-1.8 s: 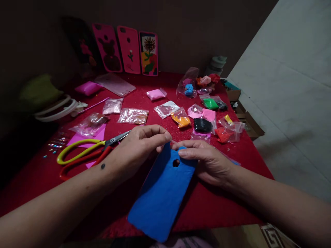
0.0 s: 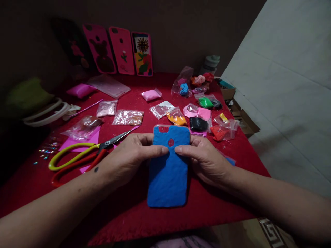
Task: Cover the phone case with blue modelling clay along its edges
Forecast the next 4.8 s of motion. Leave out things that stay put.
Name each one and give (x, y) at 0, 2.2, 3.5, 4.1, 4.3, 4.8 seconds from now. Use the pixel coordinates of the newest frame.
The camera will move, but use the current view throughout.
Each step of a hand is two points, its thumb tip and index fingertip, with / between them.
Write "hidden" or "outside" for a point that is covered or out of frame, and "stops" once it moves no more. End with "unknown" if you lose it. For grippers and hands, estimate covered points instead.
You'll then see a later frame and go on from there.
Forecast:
phone case covered in blue clay: (169, 166) (169, 162) (181, 176) (178, 177) (177, 176) (180, 181)
left hand: (174, 150)/(175, 146) (171, 147)/(173, 141) (166, 147)/(181, 132) (164, 141)/(174, 132) (166, 145)/(176, 134) (165, 150)/(180, 137)
right hand: (173, 150)/(171, 144) (176, 145)/(174, 145) (187, 137)/(179, 143) (185, 136)/(174, 137) (184, 137)/(173, 138) (183, 139)/(174, 139)

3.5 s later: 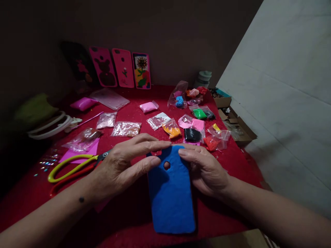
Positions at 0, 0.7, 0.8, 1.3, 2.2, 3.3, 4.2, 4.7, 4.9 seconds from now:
phone case covered in blue clay: (171, 189) (168, 189) (168, 189) (170, 193) (166, 193) (165, 185) (166, 189) stops
left hand: (159, 160)/(172, 146) (157, 155)/(167, 146) (159, 159)/(169, 148) (158, 163)/(172, 151) (146, 135)/(156, 140) (151, 144)/(141, 158) (155, 147)/(145, 161) stops
right hand: (177, 152)/(170, 157) (176, 151)/(166, 151) (175, 151)/(166, 152) (175, 153)/(166, 152) (180, 149)/(176, 154) (176, 139)/(164, 148) (174, 147)/(173, 156) (174, 147)/(173, 159) (175, 146)/(172, 155)

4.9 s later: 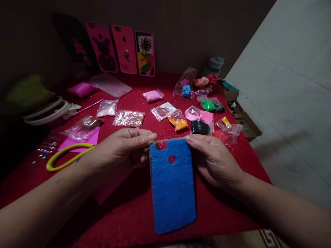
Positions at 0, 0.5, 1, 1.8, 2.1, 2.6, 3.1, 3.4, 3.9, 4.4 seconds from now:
phone case covered in blue clay: (173, 185) (167, 176) (166, 170) (167, 169) (167, 170) (166, 169) (167, 167) stops
left hand: (160, 137)/(150, 151) (155, 131)/(143, 145) (154, 129)/(145, 141) (154, 128)/(146, 142) (156, 130)/(147, 143) (155, 130)/(146, 142) (153, 128)/(145, 141) (153, 128)/(146, 140) (151, 127)/(145, 140) (153, 130)/(149, 138)
right hand: (184, 138)/(181, 148) (181, 136)/(181, 137) (179, 134)/(173, 136) (179, 137)/(174, 140) (176, 142)/(167, 141) (181, 139)/(184, 144) (180, 137)/(182, 142) stops

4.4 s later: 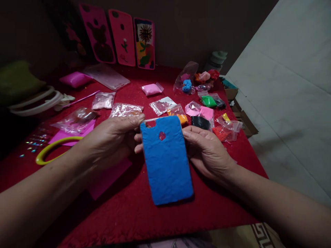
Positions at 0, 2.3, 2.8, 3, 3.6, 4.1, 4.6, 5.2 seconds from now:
phone case covered in blue clay: (167, 160) (164, 138) (176, 126) (176, 125) (177, 137) (173, 143) (172, 143) (169, 151)
right hand: (180, 129)/(181, 135) (181, 133)/(180, 134) (191, 119)/(186, 118) (191, 119)/(189, 119) (193, 113)/(185, 116) (189, 117)/(177, 120) (187, 119)/(180, 119) (182, 124)/(174, 125)

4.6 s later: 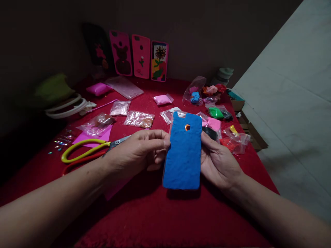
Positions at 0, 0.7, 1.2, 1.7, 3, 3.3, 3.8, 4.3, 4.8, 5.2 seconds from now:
phone case covered in blue clay: (183, 151) (180, 158) (171, 171) hidden (176, 164) (176, 169) (174, 174) (176, 171) (179, 167) (186, 155)
left hand: (174, 143)/(169, 147) (172, 136)/(168, 143) (167, 144)/(170, 146) unknown
right hand: (197, 129)/(190, 129) (192, 134)/(185, 134) (224, 152)/(210, 146) (217, 169)/(219, 171) (204, 122)/(193, 130) (193, 124)/(184, 130) (193, 125)/(182, 134) (188, 135)/(180, 134) (189, 135)/(178, 138) (195, 129)/(188, 131)

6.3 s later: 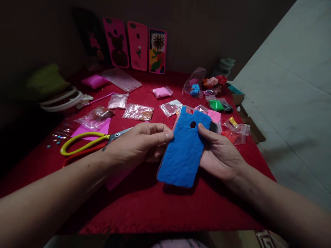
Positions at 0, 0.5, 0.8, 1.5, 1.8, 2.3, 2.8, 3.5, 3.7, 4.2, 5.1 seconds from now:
phone case covered in blue clay: (184, 147) (184, 147) (184, 147) (185, 147) (186, 145) (185, 147) (184, 150) (186, 138) (189, 137) stops
right hand: (192, 121)/(186, 124) (193, 120)/(185, 120) (194, 120)/(187, 123) (193, 120)/(188, 123) (195, 119)/(189, 120) (194, 122)/(188, 123) (193, 124)/(188, 125) (190, 131)/(182, 126) (189, 133)/(180, 130) (189, 132)/(181, 125) (188, 133)/(183, 119)

